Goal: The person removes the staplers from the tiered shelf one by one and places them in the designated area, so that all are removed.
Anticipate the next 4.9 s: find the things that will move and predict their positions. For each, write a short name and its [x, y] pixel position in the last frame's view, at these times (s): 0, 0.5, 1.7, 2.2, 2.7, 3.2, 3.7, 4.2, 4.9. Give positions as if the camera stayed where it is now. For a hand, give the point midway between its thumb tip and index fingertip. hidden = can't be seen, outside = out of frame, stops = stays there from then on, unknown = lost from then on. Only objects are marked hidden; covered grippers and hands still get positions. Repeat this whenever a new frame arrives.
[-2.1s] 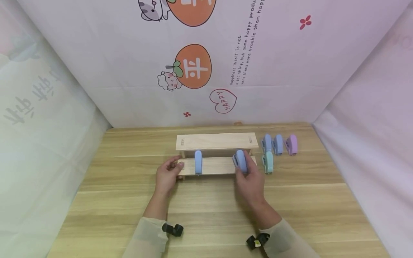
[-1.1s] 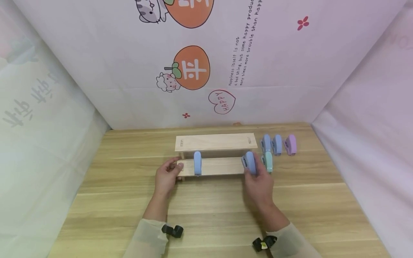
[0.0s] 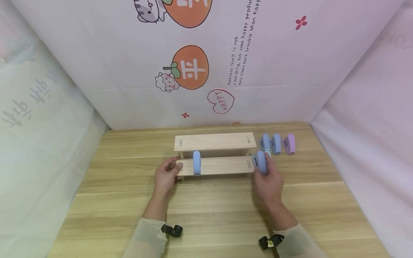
blue stapler: [260, 162] [265, 162] [280, 162] stops
right hand: [265, 161] [269, 161] [284, 160] stops

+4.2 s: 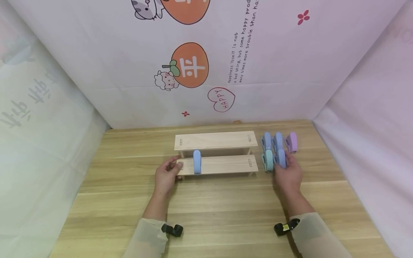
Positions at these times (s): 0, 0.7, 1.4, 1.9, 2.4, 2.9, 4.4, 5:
right hand: [286, 158] [286, 158] [286, 157] [288, 157] [289, 156] [288, 155] [275, 155] [267, 155]

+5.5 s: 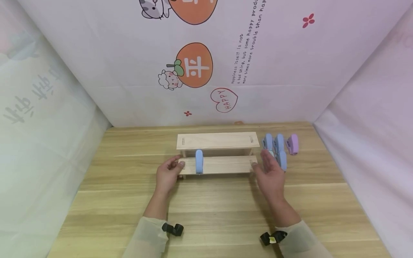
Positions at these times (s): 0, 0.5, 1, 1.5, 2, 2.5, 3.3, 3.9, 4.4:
right hand: [263, 157] [257, 157] [247, 158] [235, 159] [224, 161] [217, 162] [207, 163] [203, 164] [202, 163]

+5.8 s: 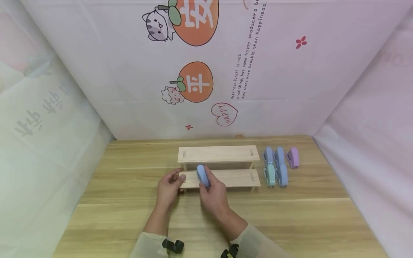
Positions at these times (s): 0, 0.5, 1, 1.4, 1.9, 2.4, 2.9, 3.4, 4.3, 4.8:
blue stapler: [203, 176] [208, 174] [214, 173] [220, 173] [226, 174] [233, 173] [241, 174] [247, 173] [259, 174] [266, 174]
right hand: [207, 174] [212, 172] [218, 172] [224, 172] [230, 172] [238, 173] [246, 172] [252, 172] [265, 174] [271, 174]

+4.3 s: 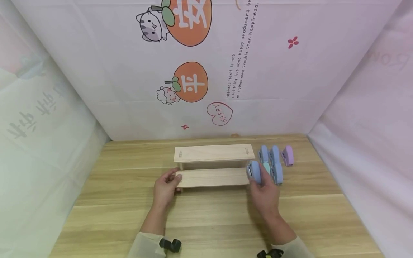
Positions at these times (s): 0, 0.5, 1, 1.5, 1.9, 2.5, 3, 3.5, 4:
blue stapler: [254, 172] [261, 172] [269, 172] [279, 172] [284, 172] [292, 172] [295, 174] [292, 173] [292, 173]
right hand: [260, 172] [266, 172] [275, 172] [284, 172] [289, 172] [298, 171] stops

